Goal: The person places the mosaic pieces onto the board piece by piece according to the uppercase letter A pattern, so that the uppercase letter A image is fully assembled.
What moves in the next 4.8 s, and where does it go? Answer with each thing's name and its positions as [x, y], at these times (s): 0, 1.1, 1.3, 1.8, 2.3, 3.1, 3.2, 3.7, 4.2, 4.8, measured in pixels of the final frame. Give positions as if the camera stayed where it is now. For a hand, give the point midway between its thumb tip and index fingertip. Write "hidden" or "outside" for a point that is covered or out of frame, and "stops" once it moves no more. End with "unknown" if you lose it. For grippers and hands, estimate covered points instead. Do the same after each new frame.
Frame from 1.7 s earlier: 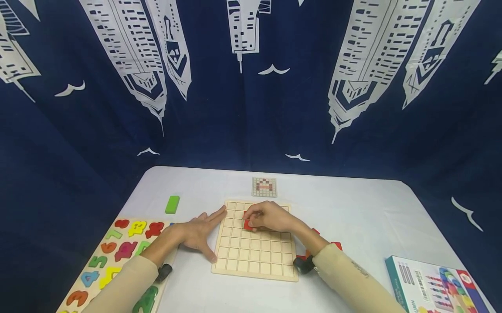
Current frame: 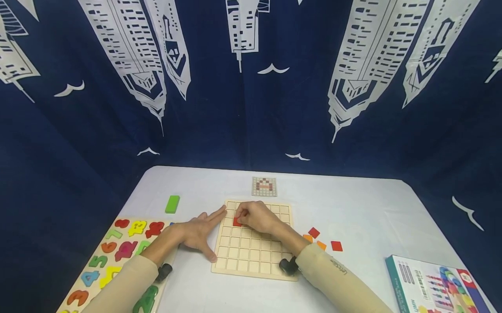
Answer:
right hand: [243, 220] [243, 222] [242, 222] [254, 220] [283, 221] [314, 229] [316, 230] [317, 232] [317, 231] [316, 228]

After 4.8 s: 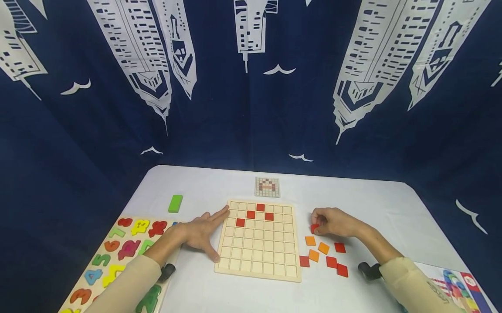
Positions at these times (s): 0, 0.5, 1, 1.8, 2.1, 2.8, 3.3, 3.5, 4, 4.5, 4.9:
red square tile: [315, 228] [312, 226] [306, 223] [287, 223] [281, 224] [267, 225] [257, 224] [255, 224] [244, 228] [239, 233] [238, 233]
right hand: [319, 229] [315, 228] [308, 223] [289, 224] [284, 224] [270, 225] [260, 224] [258, 224] [247, 226] [244, 230] [243, 230]

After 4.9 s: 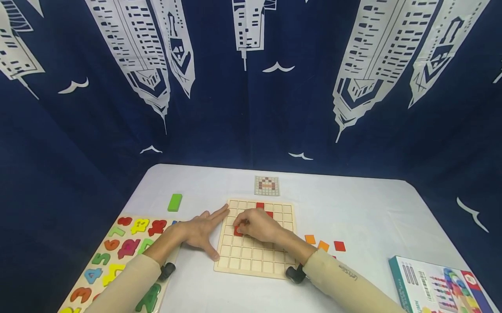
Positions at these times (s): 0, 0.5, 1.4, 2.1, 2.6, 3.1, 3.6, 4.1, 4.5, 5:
right hand: [243, 229] [243, 227] [242, 228] [243, 228] [245, 225] [274, 222] [307, 227] [332, 240] [342, 246] [341, 245]

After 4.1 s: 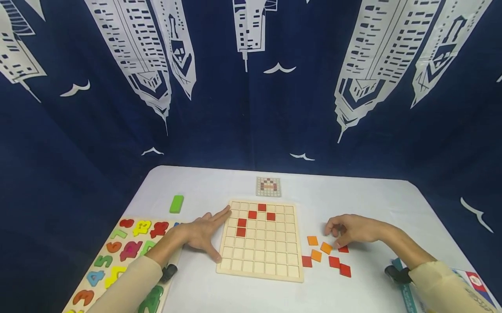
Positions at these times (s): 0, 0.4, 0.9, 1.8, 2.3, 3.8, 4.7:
red square tile: [344, 249] [342, 247] [341, 245] [338, 240] [334, 237] [309, 231] [283, 225]
right hand: [335, 241] [345, 247] [344, 246] [341, 240] [338, 236] [311, 228] [287, 222]

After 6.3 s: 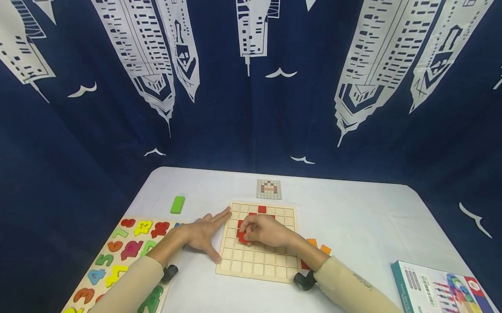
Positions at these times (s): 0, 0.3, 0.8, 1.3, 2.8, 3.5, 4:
right hand: [249, 235] [247, 237] [243, 240] [244, 241] [246, 241] [281, 230] [305, 227]

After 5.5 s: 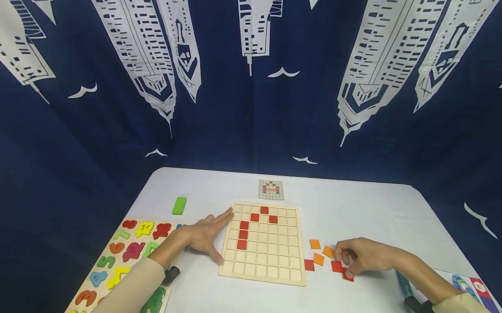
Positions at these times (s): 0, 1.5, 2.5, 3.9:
red square tile: [348, 275] [347, 269] [331, 265] [293, 235]
right hand: [347, 268] [350, 269] [334, 263] [298, 233]

